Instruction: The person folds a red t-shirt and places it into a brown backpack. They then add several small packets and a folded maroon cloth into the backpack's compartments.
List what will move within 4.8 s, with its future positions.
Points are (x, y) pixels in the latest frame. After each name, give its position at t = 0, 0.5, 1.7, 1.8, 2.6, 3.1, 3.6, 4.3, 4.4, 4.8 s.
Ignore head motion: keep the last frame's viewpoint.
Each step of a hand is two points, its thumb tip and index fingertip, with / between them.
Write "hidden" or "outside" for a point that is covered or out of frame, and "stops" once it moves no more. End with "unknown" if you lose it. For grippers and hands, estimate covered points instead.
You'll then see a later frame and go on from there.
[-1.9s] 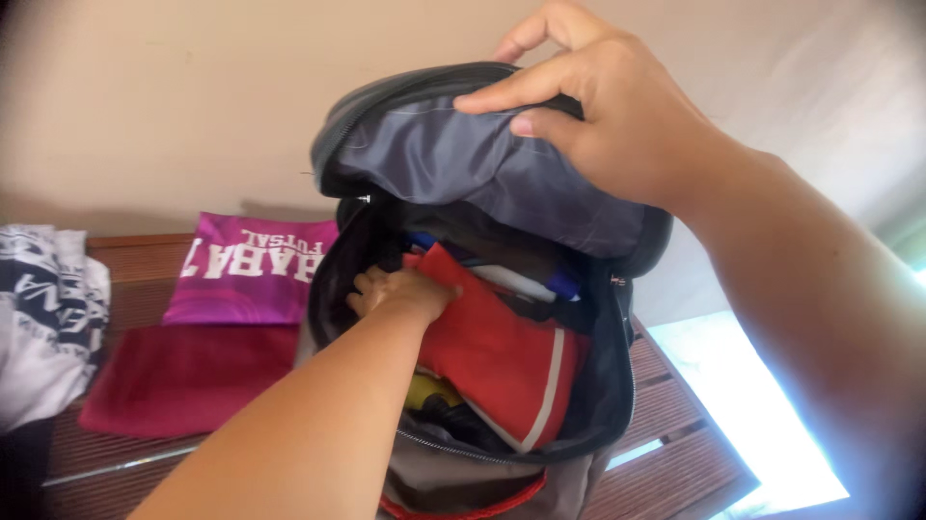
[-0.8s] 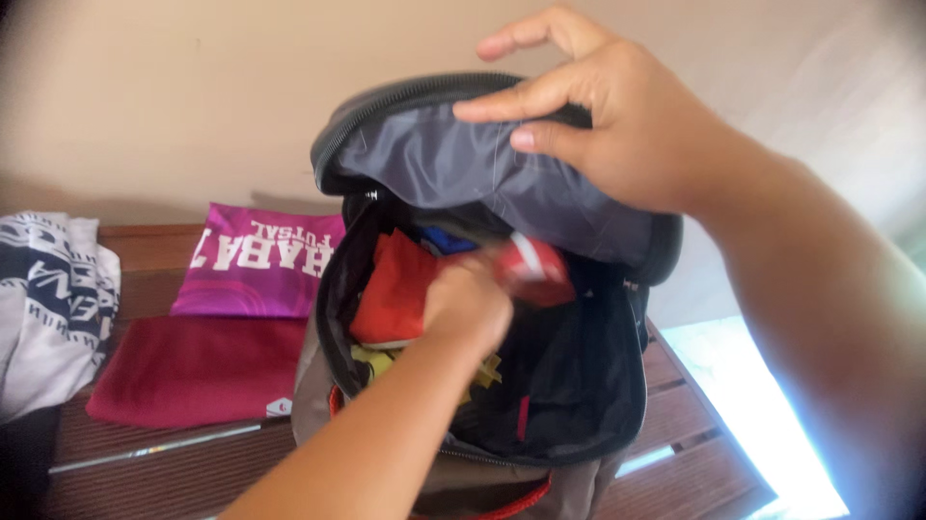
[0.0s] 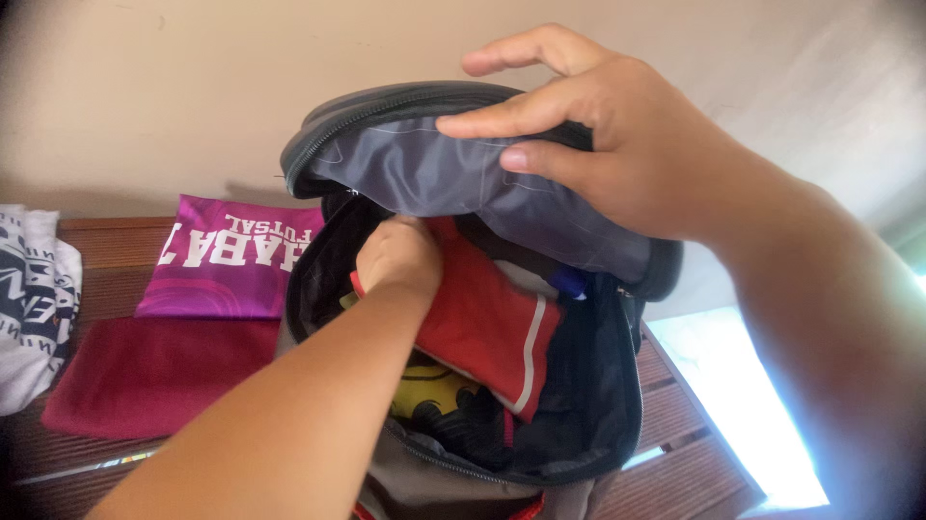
brown backpack: (470, 325) (471, 307) (481, 332) (482, 321) (480, 308) (473, 291) (438, 239) (445, 233) (448, 242) (489, 303)
red t-shirt with white stripe: (475, 318) (450, 314) (472, 327) (470, 332) (466, 328) (428, 385) stops
black cloth: (506, 248) (506, 248) (506, 248) (506, 248) (506, 248) (492, 242) (462, 228) (478, 228) (461, 223) (442, 289)
left hand: (413, 234)/(411, 228) (535, 342)/(502, 278) (467, 315)/(448, 267) (462, 321)/(441, 274) (472, 400)/(494, 330) (480, 219)/(466, 225) (458, 204)/(447, 202) (465, 189)/(458, 187) (472, 202)/(466, 197) (471, 287)/(463, 285)
right hand: (514, 166)/(452, 130) (517, 156)/(455, 120) (536, 150)/(479, 117) (552, 119)/(494, 83) (591, 38)/(552, 8) (557, 73)/(517, 37) (528, 59)/(490, 38) (532, 52)/(492, 24) (536, 54)/(495, 18) (553, 75)/(503, 36)

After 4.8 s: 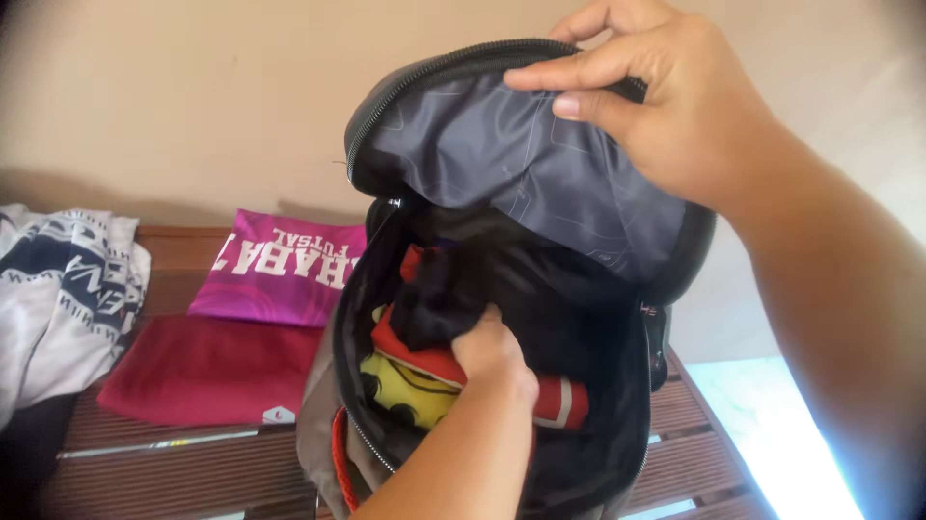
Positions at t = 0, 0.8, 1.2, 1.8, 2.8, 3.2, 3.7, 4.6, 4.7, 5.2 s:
brown backpack: (506, 318) (505, 327) (500, 333) (502, 357) (421, 378) (361, 356) (389, 367) (467, 303) (435, 309) (395, 341)
black cloth: (463, 303) (526, 344) (490, 326) (508, 360) (267, 347) (267, 347) (267, 347) hidden hidden hidden
folded maroon cloth: (214, 370) (214, 370) (214, 370) (214, 370) (90, 351) (16, 340) stops
purple futsal jersey: (278, 269) (278, 269) (278, 269) (278, 269) (278, 269) (234, 257) (79, 256) (89, 205) stops
left hand: (492, 307)/(485, 305) (459, 316)/(438, 321) (584, 408)/(583, 371) (423, 284)/(425, 269) unknown
right hand: (570, 111)/(525, 79) (565, 131)/(518, 98) (547, 145)/(500, 109) (534, 176)/(490, 155) (488, 179)/(444, 145) (441, 230)/(401, 207) (416, 294)/(390, 285) (637, 305)/(624, 296) (607, 294)/(594, 288) (557, 329)/(551, 317)

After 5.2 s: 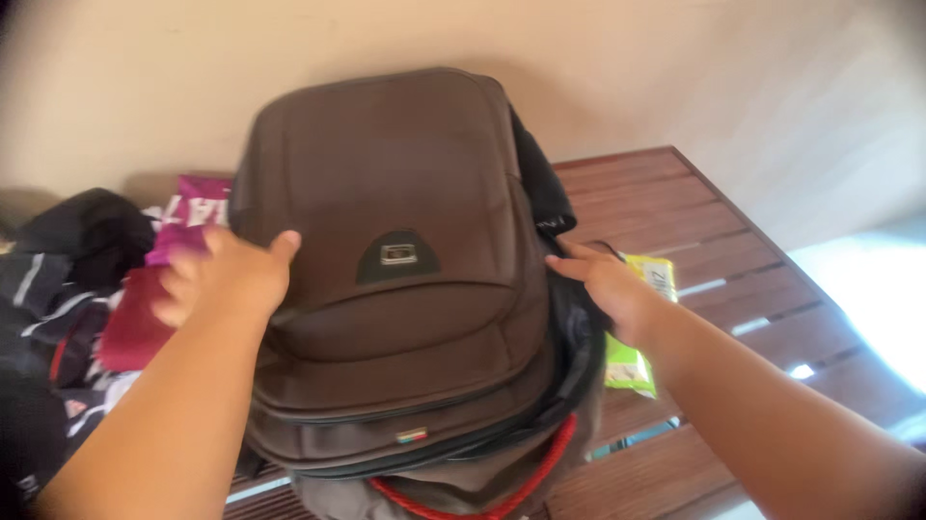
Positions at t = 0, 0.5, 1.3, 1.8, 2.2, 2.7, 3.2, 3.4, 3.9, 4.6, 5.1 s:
brown backpack: (412, 289) (357, 241) (357, 241) (357, 241) (348, 273) (352, 292) (359, 293) (354, 297) (366, 287) (360, 298) (355, 299)
yellow ZINC sachet: (654, 277) (601, 292) (607, 292) (647, 277) (661, 300) stops
long blue sachet: hidden (502, 201) (560, 182) (612, 293) stops
green packets: (628, 361) (628, 361) (628, 361) (628, 361) (577, 332) (587, 403) stops
black cable: (605, 248) (605, 248) (605, 248) (605, 248) (605, 248) (564, 283) (546, 286) (548, 285) (546, 293) hidden hidden
left hand: (298, 234)/(214, 216) (545, 216)/(540, 195) (604, 220)/(617, 206) (613, 324)/(618, 312) (515, 296)/(511, 255) (429, 281)/(392, 216) (425, 285)/(391, 223) (421, 296)/(394, 230) (339, 429)/(335, 299) (304, 209)/(274, 177) (304, 307)/(286, 275)
right hand: (560, 264)/(558, 255) (579, 326)/(585, 269) (601, 339)/(597, 284) (653, 290)/(643, 257) (548, 335)/(582, 273) (584, 300)/(581, 281) (550, 309)/(557, 306) (555, 310)/(570, 274) (568, 298)/(565, 284) (539, 313)/(539, 283) (562, 296)/(553, 273)

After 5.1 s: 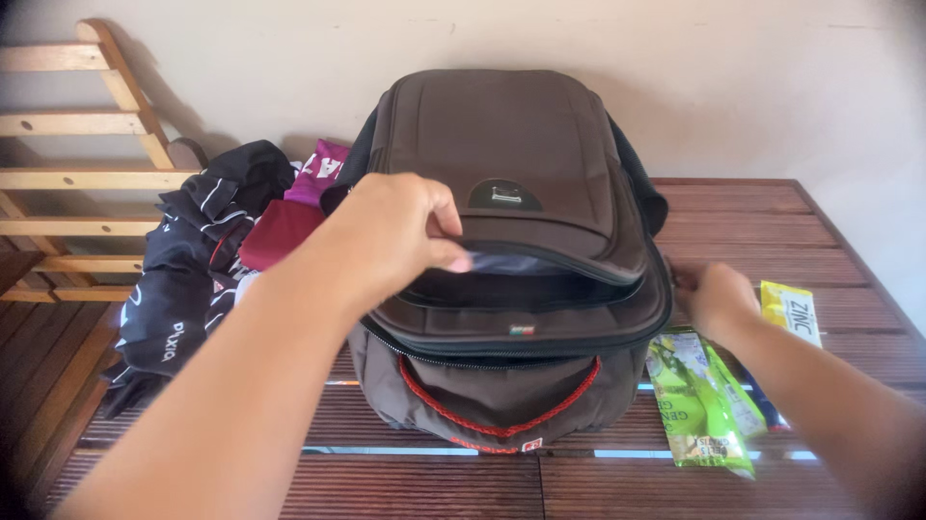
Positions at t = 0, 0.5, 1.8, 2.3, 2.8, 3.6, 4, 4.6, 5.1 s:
brown backpack: (506, 267) (521, 280) (530, 257) (532, 250) (539, 252) (526, 247) (531, 249) (535, 251) (527, 255)
black cable: hidden (736, 212) (573, 220) hidden hidden hidden hidden hidden hidden
left hand: (469, 269)/(453, 241) (499, 111)/(471, 79) (502, 44)/(458, 20) (505, 28)/(458, 1) (529, 24)/outside (495, 30)/outside (545, 45)/(552, 55) (580, 89)/(558, 59) (575, 69)/(554, 52)
right hand: (680, 295)/(671, 271) (692, 208)/(701, 183) (564, 259)/(552, 208) (545, 254)/(537, 247) (543, 226)/(558, 221) (525, 236)/(514, 220) (727, 249)/(712, 243) (635, 312)/(643, 307) (654, 313)/(666, 312)

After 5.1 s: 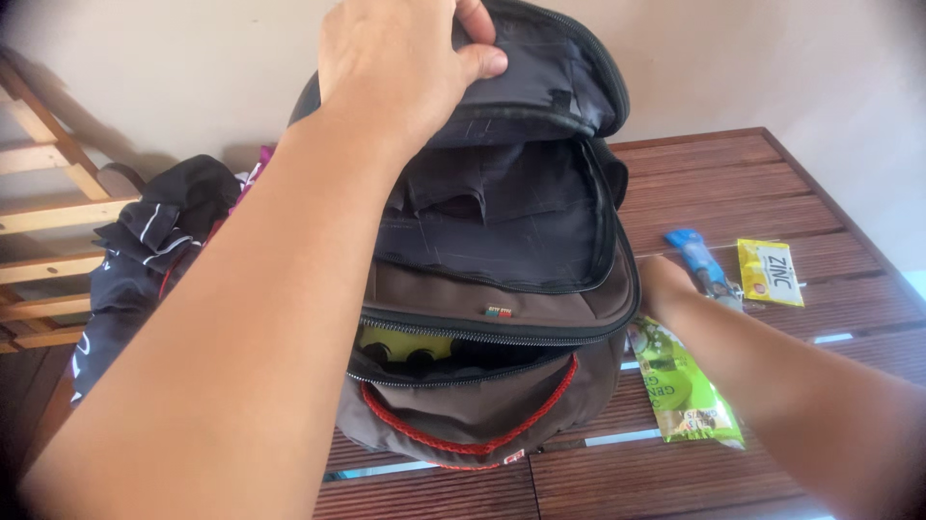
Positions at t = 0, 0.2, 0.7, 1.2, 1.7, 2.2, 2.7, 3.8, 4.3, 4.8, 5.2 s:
brown backpack: (477, 260) (475, 260) (465, 264) (477, 260) (482, 262) (477, 267) (476, 274) (478, 265) (489, 249) (496, 244) (485, 246)
pen: hidden hidden (705, 222) (580, 267) (512, 238) (497, 255) (502, 261) (471, 226) stops
left hand: (498, 64)/(475, 48) (504, 79)/(474, 52) (471, 151)/(468, 44) (477, 63)/outside (483, 74)/(480, 7) (489, 86)/(489, 22) (488, 94)/(485, 33) (484, 87)/(483, 36) (484, 57)/(495, 22) (485, 76)/(484, 28) (473, 91)/(464, 42)
right hand: (626, 298)/(637, 295) (621, 284)/(634, 281) (694, 222)/(695, 236) (593, 251)/(575, 249) (505, 235)/(516, 231) (492, 248)/(506, 245) (508, 268)/(496, 237) (500, 230)/(504, 220) (651, 231)/(651, 229) (585, 290)/(590, 272) (605, 284)/(604, 249)

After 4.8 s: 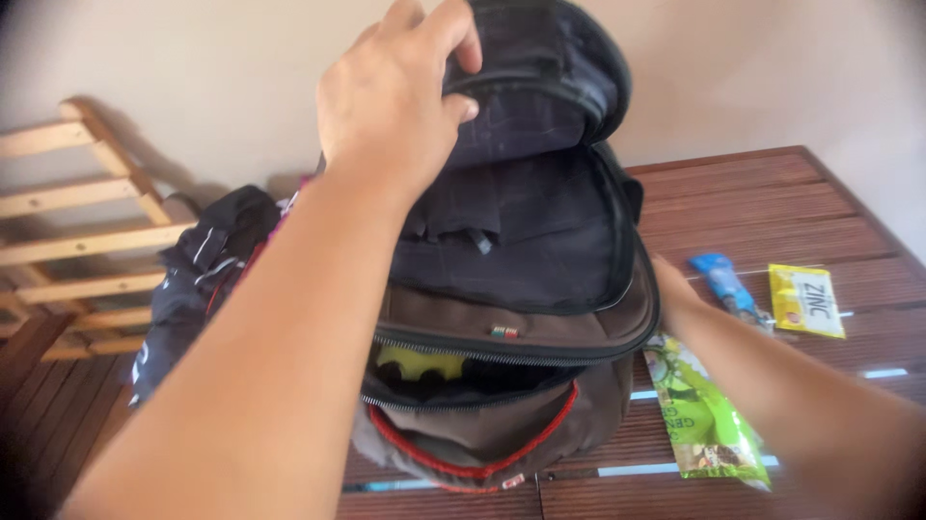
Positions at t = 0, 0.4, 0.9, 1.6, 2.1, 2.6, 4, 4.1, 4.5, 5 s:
brown backpack: (492, 267) (483, 269) (477, 273) (481, 285) (463, 305) (481, 293) (489, 284) (478, 286) (457, 291) (396, 285)
slim white box: hidden hidden (698, 239) (602, 277) (539, 275) (541, 282) hidden hidden hidden (430, 256)
left hand: (470, 103)/(461, 59) (460, 118)/(446, 73) (456, 130)/(439, 85) (466, 133)/(450, 89) (456, 163)/(451, 167) (436, 201)/(512, 124) (482, 211)/(531, 108) (487, 204)/(528, 115) (469, 203)/(506, 116) (575, 218)/(460, 153)
right hand: (610, 299)/(616, 279) (631, 292)/(629, 255) (706, 235)/(705, 225) (633, 256)/(603, 265) (550, 281)/(552, 264) (545, 316)/(545, 279) (491, 241)/(517, 224) (500, 240)/(526, 217) (603, 239)/(592, 235) (783, 290)/(774, 284)

